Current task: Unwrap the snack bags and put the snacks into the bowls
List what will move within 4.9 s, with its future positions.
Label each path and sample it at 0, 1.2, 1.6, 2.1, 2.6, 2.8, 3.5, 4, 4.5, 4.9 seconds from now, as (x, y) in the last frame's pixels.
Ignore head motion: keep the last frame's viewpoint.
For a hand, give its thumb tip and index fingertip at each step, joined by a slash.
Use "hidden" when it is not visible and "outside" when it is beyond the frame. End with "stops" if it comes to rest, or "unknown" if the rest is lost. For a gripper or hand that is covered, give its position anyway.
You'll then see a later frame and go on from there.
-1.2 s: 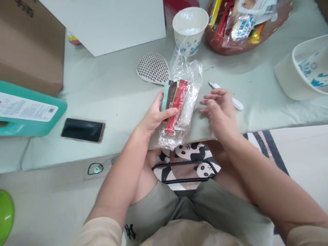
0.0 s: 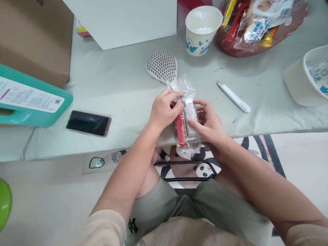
clear plastic wrap: (187, 116) (194, 107) (192, 104) (196, 103) (192, 101) (192, 106) (192, 111) (193, 112) (196, 107) (200, 106)
red and green snack bar: (180, 126) (186, 113) (190, 112) (183, 114) (181, 109) (177, 107) (180, 114) (180, 116) (180, 115) (175, 121)
brown cocoa packet: hidden (182, 110) (187, 106) (192, 103) (189, 102) (185, 98) (184, 102) (184, 101) (183, 101) (177, 103)
silver white snack bar: (191, 113) (199, 112) (205, 111) (207, 110) (212, 107) (209, 106) (209, 107) (209, 107) (215, 108) (215, 108)
left hand: (178, 100)/(183, 98) (175, 89)/(178, 94) (155, 83)/(159, 91) (180, 116)/(184, 119) (161, 104)/(163, 110) (154, 96)/(156, 106) (174, 109)/(177, 105) (186, 111)/(182, 101) (185, 109)/(183, 92) (176, 107)/(178, 90)
right hand: (185, 121)/(191, 104) (198, 106)/(205, 93) (206, 103)/(210, 90) (207, 102)/(213, 90) (213, 99)/(213, 91) (212, 99)/(212, 92) (215, 103)/(220, 90) (212, 109)/(213, 97) (228, 111)/(222, 100) (231, 114)/(219, 113)

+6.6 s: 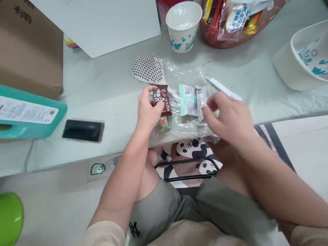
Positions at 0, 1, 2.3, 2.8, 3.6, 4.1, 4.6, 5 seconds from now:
red and green snack bar: hidden (172, 119) (206, 100) hidden hidden hidden (250, 14) (250, 14)
brown cocoa packet: hidden (168, 96) (217, 70) hidden hidden hidden outside outside
mint green snack packet: (188, 100) (217, 88) (242, 58) outside outside outside outside outside
silver white snack bar: (201, 106) (209, 115) hidden outside hidden hidden outside outside
right hand: (202, 107)/(204, 108) (211, 102)/(222, 72) (209, 82)/(234, 46) outside (222, 2)/outside (224, 8)/outside (235, 36)/(243, 4) (203, 96)/(200, 89)

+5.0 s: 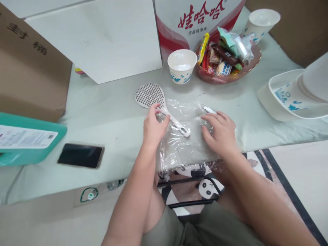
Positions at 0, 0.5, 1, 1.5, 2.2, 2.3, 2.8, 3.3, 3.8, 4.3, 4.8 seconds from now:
clear plastic wrap: (186, 137) (184, 152) (180, 160) (182, 145) (185, 144) (186, 145) (200, 146) (187, 142) (186, 134) (191, 131) (191, 135)
left hand: (166, 117)/(161, 106) (163, 120)/(156, 108) (155, 108)/(153, 111) (155, 106)/(153, 111) (149, 107)/(147, 111) (151, 106)/(148, 111) (158, 110)/(169, 117) (162, 112)/(157, 114) (146, 103)/(146, 110) (166, 120)/(155, 103) (162, 121)/(159, 109)
right hand: (203, 124)/(200, 117) (203, 127)/(212, 112) (209, 122)/(205, 122) (212, 121)/(217, 108) (221, 115)/(213, 118) (220, 114)/(212, 121) (241, 108)/(226, 116) (232, 110)/(227, 114) (219, 116)/(216, 118) (225, 111)/(226, 118) (219, 121)/(234, 105)

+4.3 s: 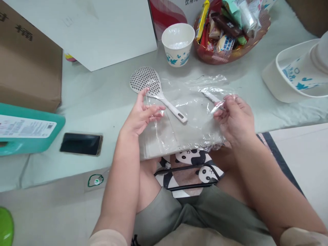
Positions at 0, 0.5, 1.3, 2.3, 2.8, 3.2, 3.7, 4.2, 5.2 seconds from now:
clear plastic wrap: (187, 116) (187, 120) (186, 122) (189, 102) (186, 115) (176, 112) (180, 113) (162, 132) (159, 129)
left hand: (160, 105)/(149, 89) (156, 107)/(153, 94) (138, 92)/(140, 98) (156, 105)/(155, 105) (147, 96)/(147, 107) (150, 109)/(141, 98) (147, 109)/(144, 108) (149, 108)/(146, 98) (144, 88)/(139, 90)
right hand: (223, 93)/(225, 101) (217, 104)/(233, 86) (233, 95)/(233, 102) (214, 104)/(217, 98) (224, 99)/(219, 115) (201, 120)/(202, 110) (210, 114)/(211, 113) (188, 164)/(180, 160) (166, 175)/(162, 181)

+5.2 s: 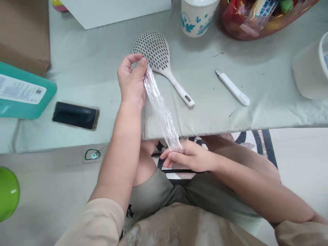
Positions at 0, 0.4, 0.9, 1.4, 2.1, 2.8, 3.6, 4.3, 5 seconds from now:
clear plastic wrap: (161, 109) (212, 107) (205, 115) (172, 134) (201, 118) (190, 115) (183, 94) outside outside
left hand: (149, 57)/(142, 59) (172, 90)/(173, 93) (186, 146)/(174, 157) (188, 97)/(184, 119) (207, 137)/(202, 145) (200, 122)/(204, 112) (187, 98)/(192, 91) (151, 64)/(153, 69) (88, 60)/(102, 62)
right hand: (165, 157)/(159, 162) (277, 134)/(210, 113) (232, 91)/(218, 76) (165, 162)/(154, 152) (201, 112)/(201, 128) (193, 114)/(191, 134) (181, 101)/(189, 91) outside (163, 65)/(172, 56)

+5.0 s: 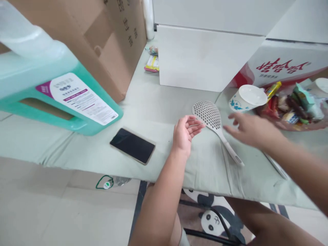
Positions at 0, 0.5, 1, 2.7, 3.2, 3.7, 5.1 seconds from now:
white slotted spoon: (210, 120) (203, 121) (133, 66) (189, 120) (215, 133) (243, 136) (243, 136)
white utility knife: (277, 166) (277, 166) (277, 166) (277, 166) (277, 166) (277, 166) (289, 172)
wrapped pink and yellow snack bundle: (152, 65) (152, 65) hidden (174, 117) (161, 111) (154, 113) (209, 134)
left hand: (188, 115)/(195, 119) (163, 117)/(171, 117) (135, 122)/(142, 114) (162, 121)/(158, 122) (178, 129)/(168, 114) (182, 123)/(188, 121) (249, 157)/(250, 136)
right hand: (225, 126)/(230, 121) (221, 154)/(222, 150) (146, 105)/(144, 97) (199, 168)/(207, 146) (229, 167)/(224, 157) (260, 171)/(254, 163) (285, 177)/(270, 171)

